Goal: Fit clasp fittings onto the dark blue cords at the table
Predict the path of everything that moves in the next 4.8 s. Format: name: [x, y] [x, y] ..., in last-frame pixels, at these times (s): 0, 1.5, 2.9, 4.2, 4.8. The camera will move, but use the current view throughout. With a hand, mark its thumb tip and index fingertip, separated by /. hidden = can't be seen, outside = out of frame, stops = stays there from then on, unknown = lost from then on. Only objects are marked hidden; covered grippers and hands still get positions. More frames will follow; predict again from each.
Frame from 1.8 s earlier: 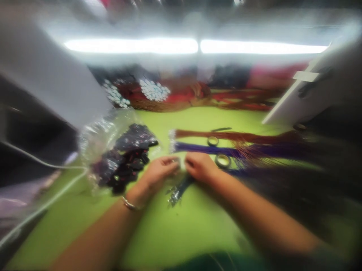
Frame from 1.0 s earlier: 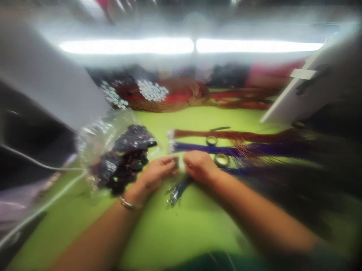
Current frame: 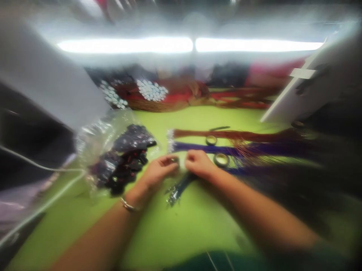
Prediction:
right hand: [187, 163]/[188, 165] [201, 131]/[203, 132] [186, 157]/[185, 159] [187, 159]/[188, 162] [186, 161]/[185, 164]

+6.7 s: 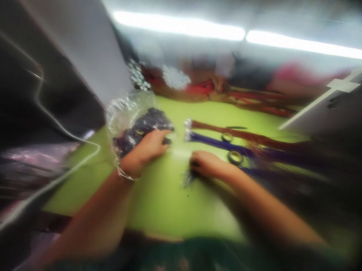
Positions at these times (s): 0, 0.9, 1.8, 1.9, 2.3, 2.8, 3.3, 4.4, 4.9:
small black clasp fitting: [167, 140] [190, 148] [191, 147] [191, 147] [192, 146] [190, 145] [196, 153] [189, 149] [193, 150]
left hand: [169, 146]/[173, 137] [192, 150]/[193, 145] [193, 149]/[194, 143] [193, 150]/[194, 143] [194, 152]/[195, 142] [193, 150]/[192, 144] [197, 156]/[196, 149] [194, 152]/[186, 135] [197, 153]/[189, 133]
right hand: [193, 167]/[193, 168] [199, 152]/[203, 159] [199, 152]/[202, 159] [199, 152]/[203, 159] [199, 154]/[201, 159] [201, 152]/[202, 154] [201, 153]/[202, 157] [210, 142]/[209, 144] [199, 141]/[195, 136]

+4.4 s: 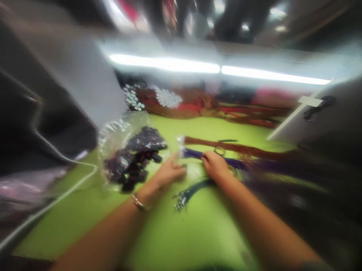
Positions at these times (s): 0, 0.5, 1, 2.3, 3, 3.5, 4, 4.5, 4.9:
left hand: [188, 170]/[180, 152] [190, 170]/[182, 150] [188, 168]/[190, 162] [190, 170]/[190, 163] [191, 170]/[190, 164] [190, 169]/[189, 163] stops
right hand: [204, 158]/[203, 160] [192, 157]/[188, 152] [195, 159]/[193, 162] [197, 170]/[195, 173] [203, 155]/[200, 158] [204, 141]/[204, 142] [206, 138]/[206, 140] [193, 156]/[190, 158] [200, 162]/[197, 165]

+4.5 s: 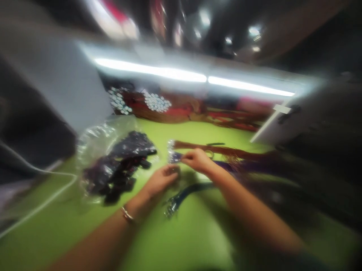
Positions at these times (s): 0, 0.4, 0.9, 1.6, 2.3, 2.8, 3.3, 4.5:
small black clasp fitting: [176, 170] [177, 170] [177, 171] [179, 174] [183, 177] hidden hidden hidden
left hand: [179, 174]/[180, 167] [179, 173]/[178, 165] [180, 174]/[179, 166] [181, 175]/[183, 170] [184, 176]/[186, 172] [187, 196]/[194, 178] [162, 158]/[163, 159] [165, 167]/[167, 159]
right hand: [182, 160]/[180, 163] [189, 166]/[187, 169] [189, 168]/[187, 171] [189, 171]/[190, 176] [187, 174]/[187, 177] [260, 162]/[254, 163] [247, 174]/[236, 168] [183, 183]/[184, 186]

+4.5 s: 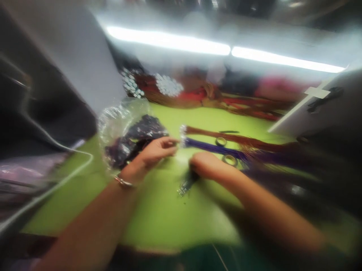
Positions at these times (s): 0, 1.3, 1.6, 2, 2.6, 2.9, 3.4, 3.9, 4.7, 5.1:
small black clasp fitting: [174, 145] [184, 152] [186, 153] [187, 153] [186, 151] [184, 151] [186, 152] [187, 153] [188, 156] [185, 154]
left hand: [178, 149]/[180, 143] [187, 153]/[189, 149] [187, 155]/[190, 150] [188, 157]/[190, 151] [188, 155]/[187, 149] [187, 154]/[186, 149] [188, 156]/[187, 150] [189, 157]/[189, 151] [193, 158]/[191, 154] [191, 155]/[188, 148]
right hand: [194, 167]/[195, 169] [195, 157]/[192, 161] [194, 159]/[198, 166] [195, 161]/[201, 166] [195, 154]/[196, 158] [196, 155]/[196, 159] [196, 156]/[197, 160] [195, 157]/[197, 161] [199, 145]/[198, 146] [199, 141]/[199, 144]

